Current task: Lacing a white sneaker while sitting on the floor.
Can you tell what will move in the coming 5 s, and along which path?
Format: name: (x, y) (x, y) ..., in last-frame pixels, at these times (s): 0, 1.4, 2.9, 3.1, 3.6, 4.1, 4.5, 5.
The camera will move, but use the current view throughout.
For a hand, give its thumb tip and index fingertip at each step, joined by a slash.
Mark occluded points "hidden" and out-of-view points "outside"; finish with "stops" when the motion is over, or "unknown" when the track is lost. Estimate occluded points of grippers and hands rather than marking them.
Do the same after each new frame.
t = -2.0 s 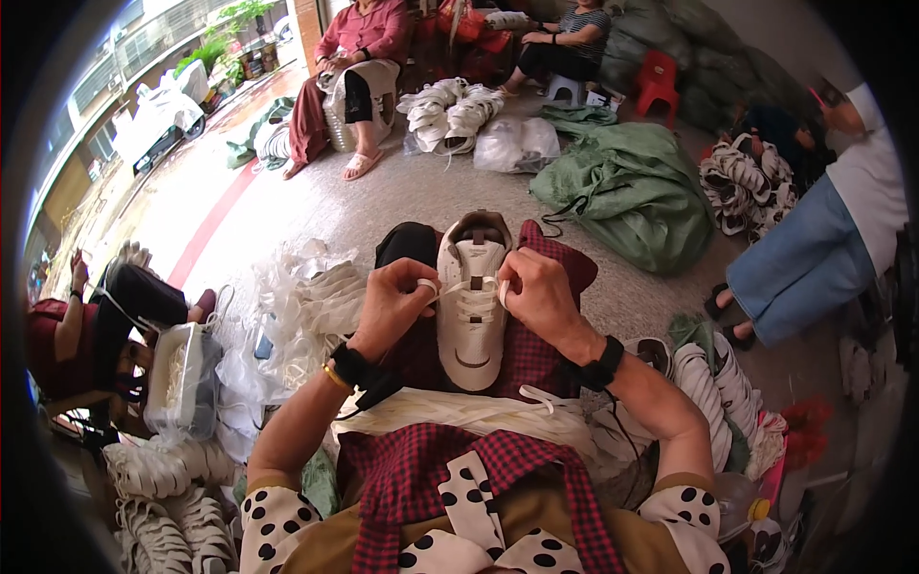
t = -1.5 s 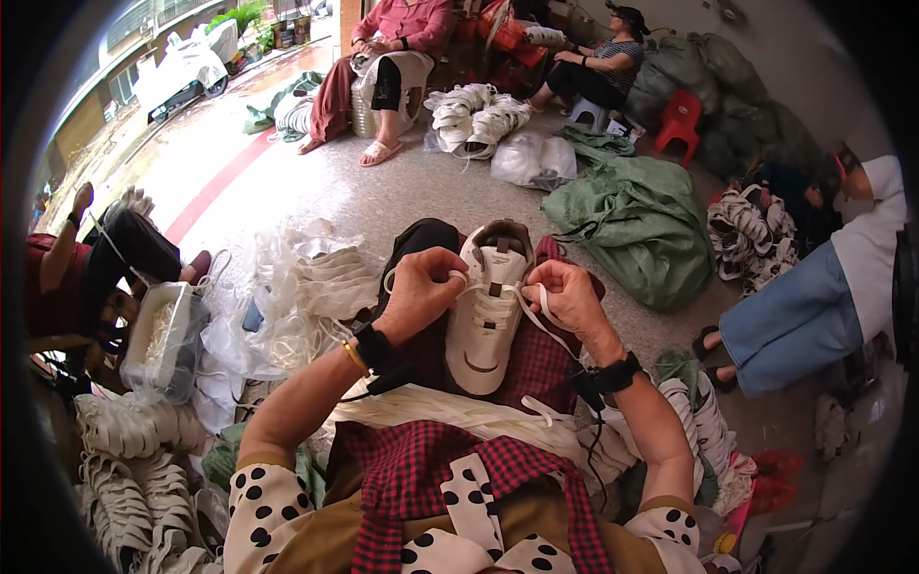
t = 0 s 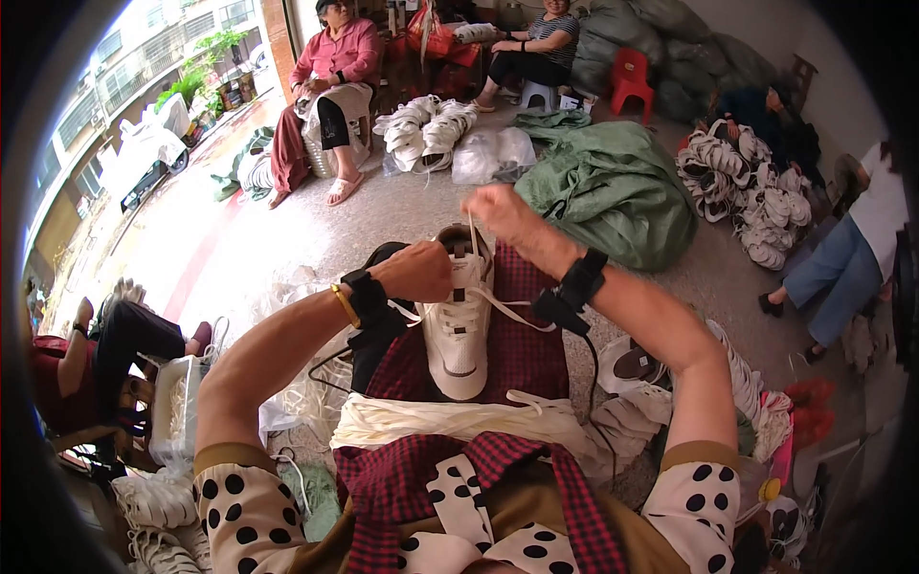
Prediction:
white shoelace: (467, 297) (456, 284) (455, 283) (451, 284) (459, 286) (464, 281) (453, 287) (445, 282)
left hand: (439, 280)/(438, 287) (317, 239)/(326, 246) (407, 292)/(409, 285) (376, 281)/(384, 263) (412, 262)/(411, 259) (402, 270)/(400, 267) (379, 273)/(383, 265) (318, 271)/(322, 264)
right hand: (461, 202)/(461, 219) (598, 225)/(586, 233) (518, 289)/(517, 279) (528, 260)/(522, 242) (504, 269)/(506, 263) (516, 266)/(522, 262) (501, 282)/(506, 283) (551, 264)/(560, 266)

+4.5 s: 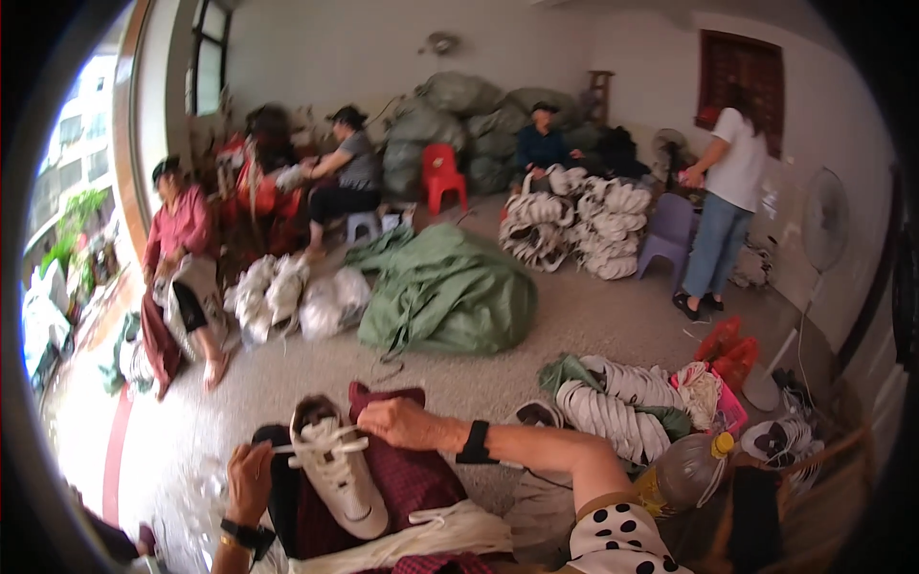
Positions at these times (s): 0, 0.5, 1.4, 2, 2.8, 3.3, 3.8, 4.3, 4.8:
left hand: (267, 454)/(267, 447) (219, 464)/(220, 457) (237, 431)/(237, 422) (291, 448)/(293, 445) (307, 451)/(304, 446) (304, 447)/(304, 445) (302, 446)/(299, 448) (282, 437)/(290, 437) (312, 421)/(316, 419)
right hand: (364, 429)/(371, 428) (401, 396)/(411, 394) (408, 366)/(403, 362) (357, 427)/(358, 425) (367, 434)/(352, 425) (337, 410)/(327, 407) (314, 442)/(308, 436) (355, 411)/(360, 406) (348, 438)/(340, 421)

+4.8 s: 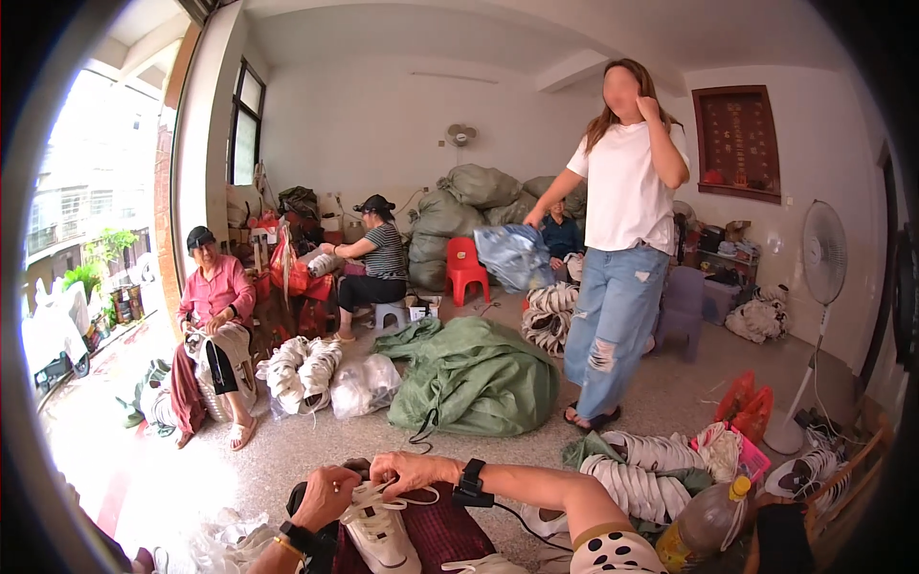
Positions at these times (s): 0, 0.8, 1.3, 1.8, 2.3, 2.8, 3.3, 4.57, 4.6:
white sneaker upper: (378, 527) (371, 520) (376, 519) (374, 530) (418, 468) (370, 531) (409, 429) (383, 525) (378, 526)
white shoelace: (373, 504) (366, 506) (373, 500) (365, 514) (426, 436) (373, 519) (422, 396) (387, 538) (382, 539)
stack of laced white sneaker uppers: hidden hidden hidden hidden (337, 548) (337, 548) (337, 548) (393, 524) (389, 525)
left hand: (353, 481)/(356, 480) (332, 483)/(329, 480) (272, 463)/(276, 459) (317, 508)/(318, 506) (321, 502)/(324, 501) (323, 475)/(322, 497) (337, 497)/(329, 505) (332, 482)/(353, 507) (331, 481)/(352, 507)
right hand: (385, 499)/(377, 484) (389, 499)/(382, 490) (403, 401)/(401, 409) (355, 494)/(358, 484) (413, 406)/(397, 427) (359, 491)/(369, 483) (434, 404)/(417, 407) (399, 538)/(387, 511) (398, 538)/(384, 510)

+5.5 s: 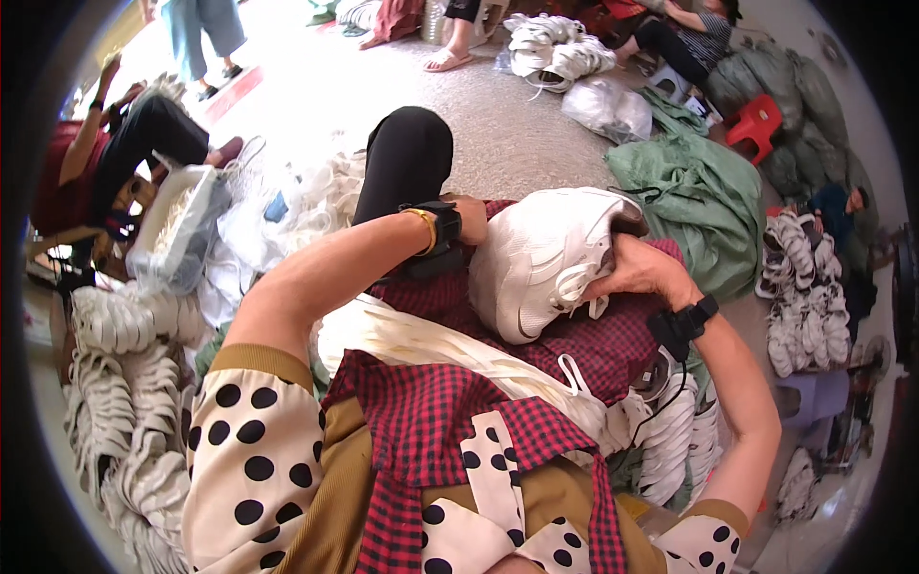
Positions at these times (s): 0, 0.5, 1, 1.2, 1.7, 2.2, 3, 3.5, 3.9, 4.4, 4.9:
white sneaker upper: (582, 258) (593, 257) (633, 286) (649, 311) (694, 266) (752, 289) hidden hidden hidden hidden hidden
white shoelace: (579, 284) (590, 302) (613, 345) (596, 383) (646, 340) (759, 314) hidden hidden hidden hidden hidden
stack of laced white sneaker uppers: (531, 267) (522, 261) (551, 244) (581, 270) (881, 322) (768, 294) hidden hidden hidden hidden hidden
stack of unlaced white sneaker uppers: (336, 187) (336, 187) (336, 187) (336, 187) (336, 187) (336, 187) (336, 187) (336, 187) (336, 187) (364, 122) (359, 128)
left hand: (476, 231)/(468, 226) (495, 230)/(485, 226) (509, 238)/(527, 233) (535, 289)/(559, 264) (665, 159)/(650, 138) (643, 196)/(614, 200) (385, 134)/(395, 148) (369, 196)/(372, 198) (371, 218)/(369, 173) (385, 199)/(377, 171) (366, 229)/(386, 182)
right hand: (587, 300)/(573, 250) (589, 299)/(588, 222) (620, 330)/(617, 274) (613, 372)/(612, 322) (668, 316)/(671, 243) (770, 305)/(774, 286) (583, 340)/(590, 318) (692, 221)/(687, 220) (657, 215)/(652, 216) (557, 147)/(556, 151) (558, 188)/(553, 190)

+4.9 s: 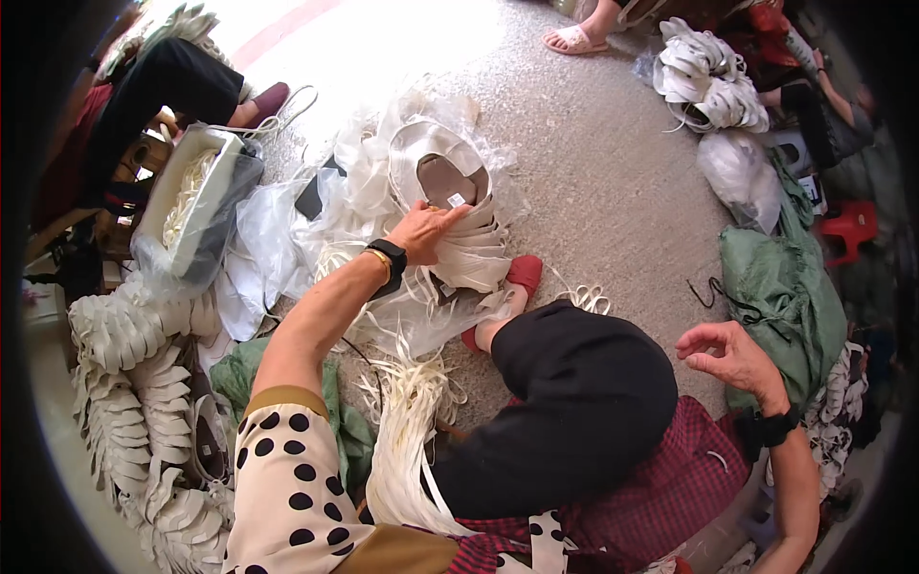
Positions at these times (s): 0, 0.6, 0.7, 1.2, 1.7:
stack of unlaced white sneaker uppers: (457, 215) (523, 46) outside hidden hidden
loose white tie string: hidden (696, 165) (809, 157) (793, 539) (684, 419)
left hand: (431, 259)/(469, 204) (432, 47)/outside unknown
right hand: (689, 361)/(682, 350) (761, 468)/(760, 450) (754, 481)/(755, 461) outside/(701, 550) (766, 432)/(736, 425)

